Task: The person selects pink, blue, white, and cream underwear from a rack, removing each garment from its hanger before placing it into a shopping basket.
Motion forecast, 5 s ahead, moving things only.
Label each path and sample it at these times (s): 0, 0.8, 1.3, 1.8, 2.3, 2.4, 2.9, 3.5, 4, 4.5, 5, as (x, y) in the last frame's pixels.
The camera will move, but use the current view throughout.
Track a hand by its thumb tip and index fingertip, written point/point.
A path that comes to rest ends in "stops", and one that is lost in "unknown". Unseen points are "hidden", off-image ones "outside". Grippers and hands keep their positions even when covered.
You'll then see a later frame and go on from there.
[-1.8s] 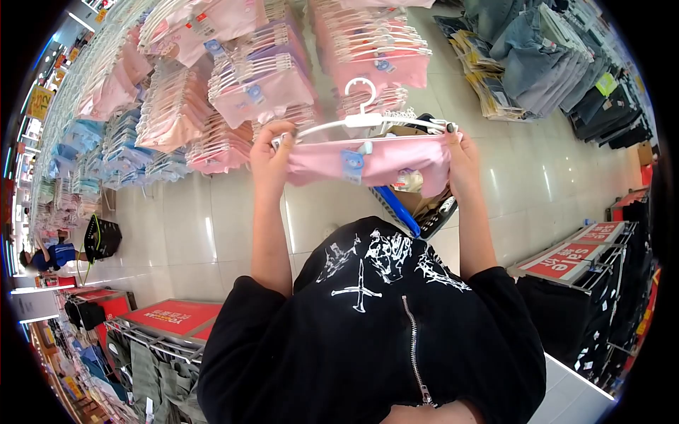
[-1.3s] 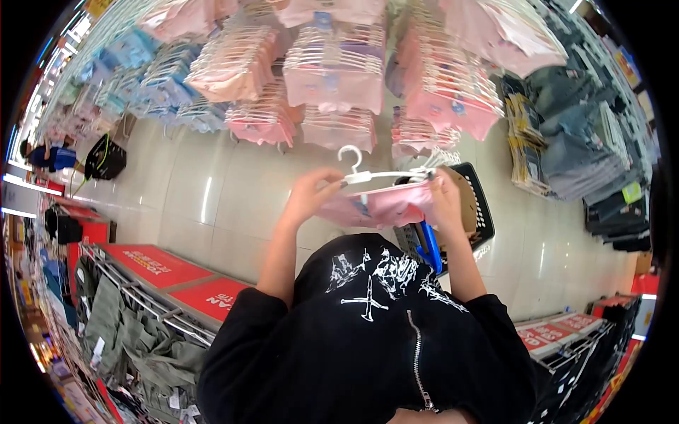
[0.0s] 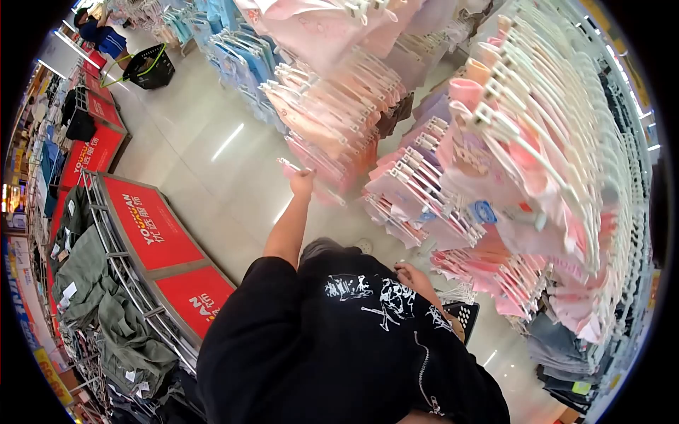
pink underwear on white clip hanger: (316, 184) (315, 167) (317, 166) (318, 159) (319, 152) (323, 151) hidden hidden hidden hidden hidden
pale pinkish-white underwear: (435, 334) (435, 334) (435, 334) (435, 334) (435, 334) (435, 334) (435, 334) (435, 334) (435, 334) (432, 338) (465, 360)
left hand: (315, 172)/(312, 175) (314, 154)/(313, 156) (312, 153)/(309, 151) (315, 153)/(311, 142) (323, 147)/(314, 140) (325, 148)/(317, 140) (317, 180)/(315, 173) (385, 253)/(381, 251) (446, 323)/(448, 323) (430, 336)/(441, 339) (465, 351)/(468, 351)
right hand: (400, 276)/(398, 267) (345, 243)/(348, 239) (327, 248)/(330, 245) (323, 251)/(325, 248) (319, 254)/(321, 255) (319, 255)/(321, 256) (426, 381)/(435, 373) outside outside outside outside

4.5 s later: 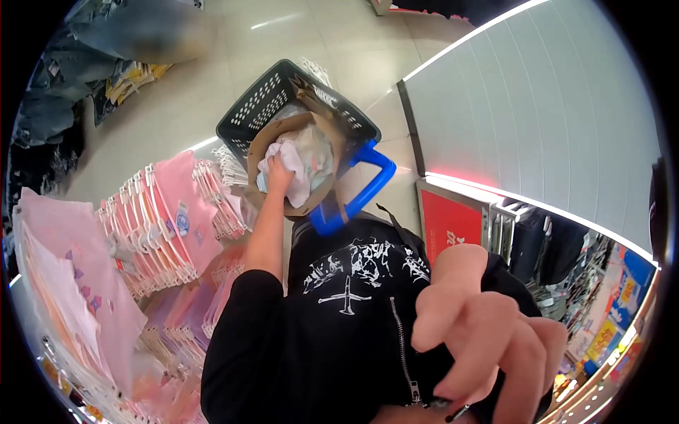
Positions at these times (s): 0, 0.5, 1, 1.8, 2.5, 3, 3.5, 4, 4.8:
pale pinkish-white underwear: (290, 170) (263, 161) (345, 165) (347, 170) (398, 318) (422, 344) (426, 344) (417, 358) (451, 346)
white plastic clip hanger: hidden hidden hidden (348, 65) (372, 278) (383, 357) (398, 365) (385, 348) (426, 340)
left hand: (290, 167)/(280, 153) (257, 180)/(252, 175) (352, 183)/(345, 180) (343, 184)/(341, 185) (376, 336)/(373, 326) (421, 349)/(401, 356) (434, 326)/(422, 327) (418, 373)/(416, 372) (438, 354)/(435, 354)
right hand: (467, 399)/(489, 395) (329, 33)/(330, 25) (339, 106)/(339, 102) (341, 73)/(346, 74) (405, 292)/(375, 298) (405, 352)/(387, 354) (403, 363)/(403, 360) (391, 346)/(390, 344) (419, 341)/(409, 344)

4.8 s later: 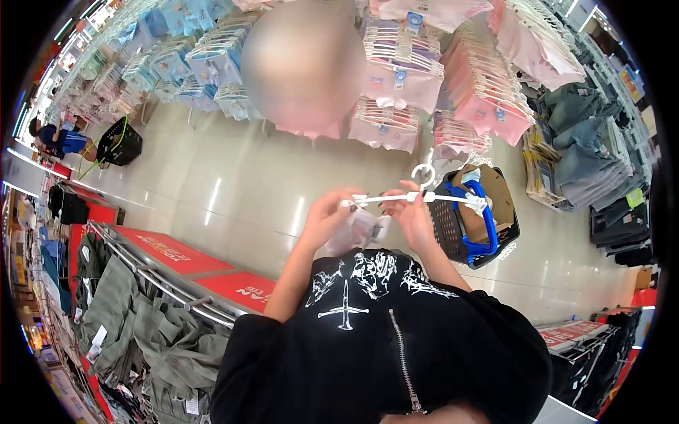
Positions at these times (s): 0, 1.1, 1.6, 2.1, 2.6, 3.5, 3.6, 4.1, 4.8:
pale pinkish-white underwear: (359, 228) (369, 227) (361, 229) (362, 225) (353, 230) (353, 220) (352, 220) (330, 218) (316, 230)
white plastic clip hanger: (420, 197) (396, 224) (370, 211) (370, 211) (373, 208) (382, 212) (384, 211) (387, 225) (393, 242)
left hand: (350, 207)/(356, 202) (360, 213)/(370, 207) (359, 213)/(358, 204) (358, 217)/(359, 208) (349, 210)/(353, 203) (355, 208)/(355, 204) (352, 209)/(354, 205) (323, 196)/(324, 188) (300, 196)/(302, 187)
right hand: (421, 190)/(401, 181) (377, 219)/(372, 197) (385, 209)/(379, 203) (387, 203)/(380, 197) (384, 202)/(376, 199) (370, 209)/(366, 203) (370, 209)/(367, 201) (370, 229)/(361, 207) (321, 237)/(304, 212)

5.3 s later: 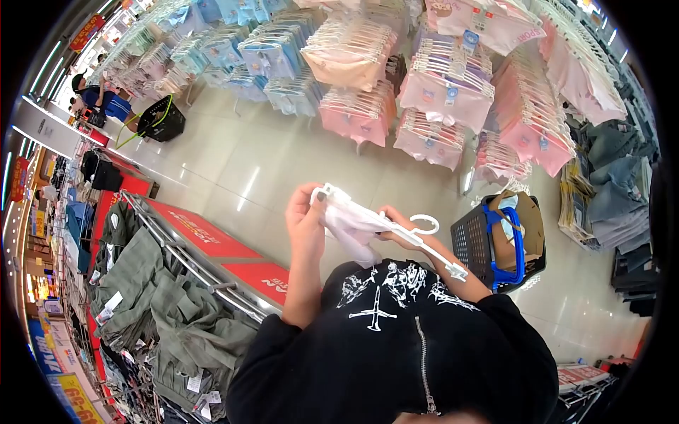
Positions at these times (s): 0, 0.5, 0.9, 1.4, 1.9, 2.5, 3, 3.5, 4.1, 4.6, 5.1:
pale pinkish-white underwear: (353, 228) (358, 225) (368, 217) (374, 215) (374, 216) (402, 244) (402, 226) (411, 219) (404, 217) (411, 224) (454, 219)
white plastic clip hanger: (405, 234) (399, 228) (387, 200) (371, 180) (367, 188) (370, 236) (379, 207) (359, 222) (358, 218) (359, 208) (417, 201)
left hand: (320, 195)/(322, 188) (316, 194)/(315, 184) (305, 188)/(305, 184) (292, 193)/(293, 190) (295, 194)/(288, 188) (394, 230)/(399, 218) (386, 198)/(392, 190) (386, 191)/(389, 183) (394, 197)/(395, 188) (402, 195)/(405, 188) (459, 200)/(461, 194)
right hand: (381, 236)/(378, 221) (404, 245)/(403, 236) (427, 221)/(428, 217) (443, 210)/(435, 195) (444, 210)/(437, 204) (411, 232)/(409, 227) (425, 203)/(421, 200) (422, 200)/(419, 191) (422, 195)/(420, 190) (426, 202)/(427, 205) (473, 213)/(473, 209)

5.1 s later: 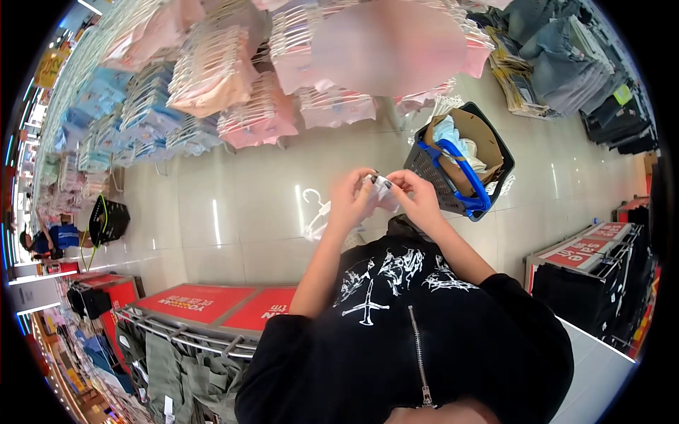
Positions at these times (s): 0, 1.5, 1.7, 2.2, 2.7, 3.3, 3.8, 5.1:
pale pinkish-white underwear: (380, 197) (353, 108) (353, 108) (345, 110) stops
white plastic clip hanger: (327, 209) (347, 94) (347, 95) hidden hidden hidden hidden hidden
light blue underwear: (448, 134) (448, 134) (448, 134) (448, 134) (448, 134) (448, 134) (458, 139) (432, 124)
black shopping basket with blue handle: (462, 161) (466, 138) (465, 139) (466, 135) (472, 137) (483, 146) (469, 159) (469, 159)
left hand: (371, 182)/(371, 173) (372, 106)/(370, 106) (371, 107)/(369, 106) (365, 103)/(368, 98) (346, 109)/(334, 91) (427, 106)/(432, 98) (448, 150)/(451, 149) (419, 101)/(429, 109)
right hand: (392, 188)/(391, 183) (470, 185)/(474, 176) (468, 183)/(473, 175) (467, 179)/(472, 172) (466, 178)/(474, 175) (475, 177)/(476, 173) (489, 219)/(488, 221) (516, 195)/(509, 195)

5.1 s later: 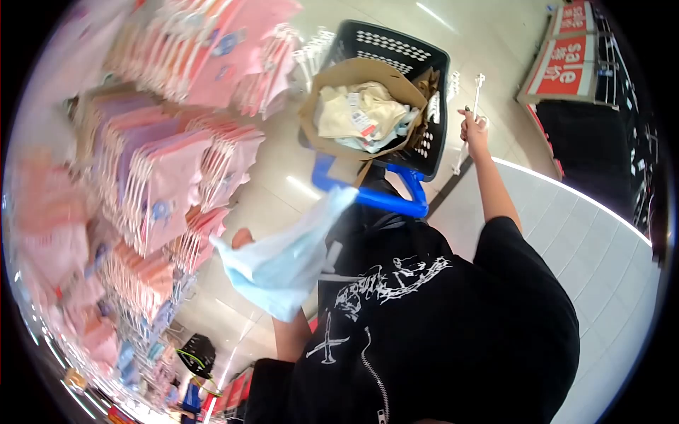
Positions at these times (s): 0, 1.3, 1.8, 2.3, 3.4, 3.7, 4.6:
light blue underwear: (284, 260) (428, 243) (450, 280) (470, 314) (478, 307) (485, 291) (465, 256)
white plastic clip hanger: (472, 122) (537, 217) (546, 198) (509, 299) (510, 296) (587, 259) (555, 153)
left hand: (246, 261)/(263, 257) (381, 284)/(355, 267) (377, 364)/(363, 371) (485, 345)/(462, 345) (483, 317)/(475, 313) (463, 317)/(449, 300) (414, 324)/(411, 327)
right hand: (468, 111)/(459, 114) (501, 240)/(524, 234) (518, 222)/(540, 205) (480, 312)/(502, 305) (491, 312)/(509, 302) (545, 281)/(569, 269) (543, 154)/(551, 139)

